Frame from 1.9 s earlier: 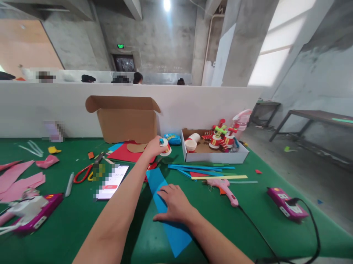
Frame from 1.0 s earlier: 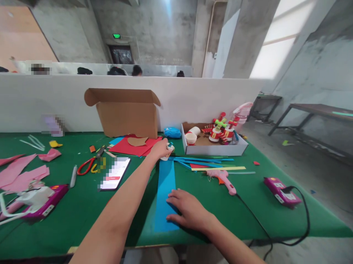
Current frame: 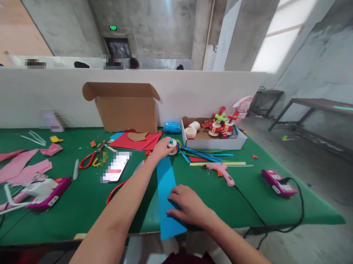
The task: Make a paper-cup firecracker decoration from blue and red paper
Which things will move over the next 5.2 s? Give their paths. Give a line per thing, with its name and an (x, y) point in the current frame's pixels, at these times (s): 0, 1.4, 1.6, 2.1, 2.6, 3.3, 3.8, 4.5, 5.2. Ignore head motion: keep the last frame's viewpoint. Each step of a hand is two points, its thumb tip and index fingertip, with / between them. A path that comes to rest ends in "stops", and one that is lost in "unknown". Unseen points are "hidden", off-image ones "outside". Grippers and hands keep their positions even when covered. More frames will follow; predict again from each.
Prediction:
blue paper sheet: (168, 194) (169, 176) (168, 176) (167, 173) (169, 174) (175, 180) (176, 184) (172, 172) (173, 168)
left hand: (173, 148)/(173, 141) (168, 195)/(170, 197) (166, 187)/(166, 179) (165, 171)/(164, 165) (161, 164)/(160, 161) (166, 163)/(166, 162) (169, 171)/(167, 167) (171, 160)/(167, 155) (171, 156)/(170, 161)
right hand: (166, 215)/(169, 203) (176, 197)/(177, 197) (175, 188)/(175, 187) (168, 179)/(168, 160) (171, 177)/(171, 175) (176, 171)/(180, 174) (176, 171)/(178, 174) (170, 157)/(171, 158) (174, 156)/(177, 159)

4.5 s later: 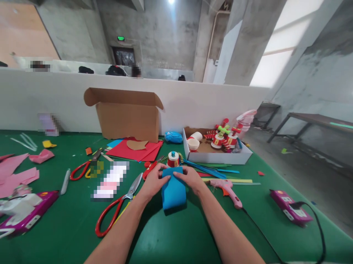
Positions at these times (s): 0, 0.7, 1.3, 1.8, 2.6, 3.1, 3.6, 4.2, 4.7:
blue paper sheet: (174, 189) (175, 185) (175, 188) (173, 195) (173, 201) (174, 201) (174, 201) (173, 198) (173, 190)
left hand: (172, 176)/(168, 170) (173, 171)/(171, 176) (175, 173)/(171, 179) (175, 176)/(169, 183) (177, 180)/(172, 187) (178, 180)/(171, 188) (178, 180)/(170, 188) (177, 178)/(169, 186) (173, 173)/(168, 180)
right hand: (172, 173)/(172, 172) (176, 171)/(179, 175) (177, 171)/(177, 172) (176, 173)/(175, 173) (175, 176)/(175, 179) (175, 176)/(175, 179) (175, 176)/(175, 179) (180, 167)/(176, 177) (176, 176)/(178, 175)

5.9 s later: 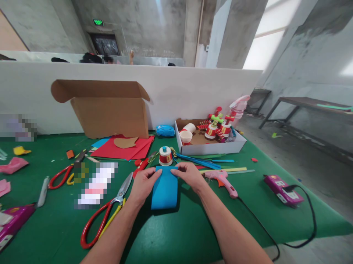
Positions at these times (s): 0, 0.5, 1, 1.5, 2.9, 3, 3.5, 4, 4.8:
blue paper sheet: (165, 188) (165, 197) (165, 197) (164, 195) (168, 165) (168, 167) (159, 187) (159, 191) (160, 193)
left hand: (163, 169)/(159, 178) (168, 174)/(159, 184) (169, 174)/(163, 184) (169, 176)/(163, 185) (161, 168)/(159, 165) (160, 169)/(157, 165) (144, 189)/(144, 170) (183, 209)/(173, 185) (170, 227)/(158, 198)
right hand: (170, 170)/(174, 174) (168, 173)/(170, 176) (168, 173)/(170, 176) (168, 173)/(170, 177) (185, 155)/(185, 157) (182, 156)/(184, 159) (173, 177)/(176, 179) (174, 181)/(175, 183) (174, 182)/(172, 177)

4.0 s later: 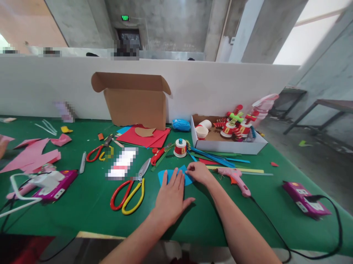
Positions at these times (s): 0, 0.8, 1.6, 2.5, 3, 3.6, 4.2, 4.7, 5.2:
left hand: (194, 198)/(186, 175) (181, 211)/(171, 185) (174, 213)/(164, 188) (184, 201)/(174, 176) (176, 200)/(162, 180) (172, 223)/(164, 193) (171, 216)/(164, 191) (170, 206)/(164, 184) (174, 201)/(167, 178)
right hand: (186, 172)/(187, 174) (187, 174)/(185, 168) (190, 169)/(188, 164) (167, 185)/(163, 171) (166, 186)/(164, 170) (166, 185)/(164, 170) (163, 192)/(164, 171) (166, 187)/(163, 171) (168, 184)/(165, 169)

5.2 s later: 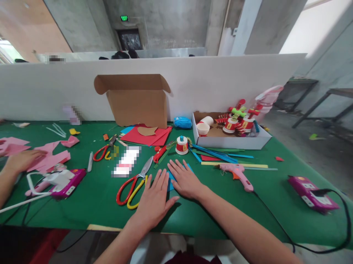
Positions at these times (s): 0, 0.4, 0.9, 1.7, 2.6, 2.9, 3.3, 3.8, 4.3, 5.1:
blue paper sheet: (177, 177) (177, 177) (177, 177) (187, 157) (187, 154) (188, 153) (188, 153) (188, 154) (191, 152) (188, 154)
left hand: (176, 196)/(169, 175) (175, 200)/(169, 177) (161, 187)/(167, 186) (176, 141)/(174, 143) (180, 149)/(179, 150) (181, 150)/(179, 151) (180, 150)/(179, 151) (182, 150)/(179, 153) (179, 148)/(173, 155) (175, 143)/(171, 152)
right hand: (170, 181)/(167, 166) (171, 181)/(171, 166) (181, 163)/(179, 151) (191, 158)/(193, 162) (198, 150)/(194, 151) (199, 149)/(195, 150) (199, 150)/(195, 149) (198, 150)/(195, 151) (202, 147)/(200, 151) (199, 149)/(201, 156)

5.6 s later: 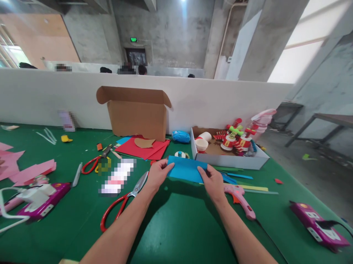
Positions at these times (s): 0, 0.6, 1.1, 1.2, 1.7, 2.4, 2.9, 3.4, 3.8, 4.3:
blue paper sheet: (187, 169) (188, 166) (201, 160) (193, 166) (190, 168) (186, 171) (182, 197) (185, 194) (190, 204) (183, 206)
left hand: (177, 163)/(171, 169) (182, 166)/(174, 174) (165, 155)/(166, 161) (167, 156)/(170, 162) (175, 162)/(168, 169) (171, 161)/(169, 165) (170, 192)/(166, 188) (176, 186)/(172, 188) (156, 175)/(153, 179) (160, 170)/(159, 167)
right hand: (198, 167)/(202, 176) (201, 166)/(201, 173) (212, 160)/(210, 163) (206, 163)/(204, 166) (204, 165)/(206, 172) (201, 165)/(202, 172) (186, 179)/(182, 179) (182, 183)/(181, 186) (182, 196)/(182, 198) (177, 224)/(180, 201)

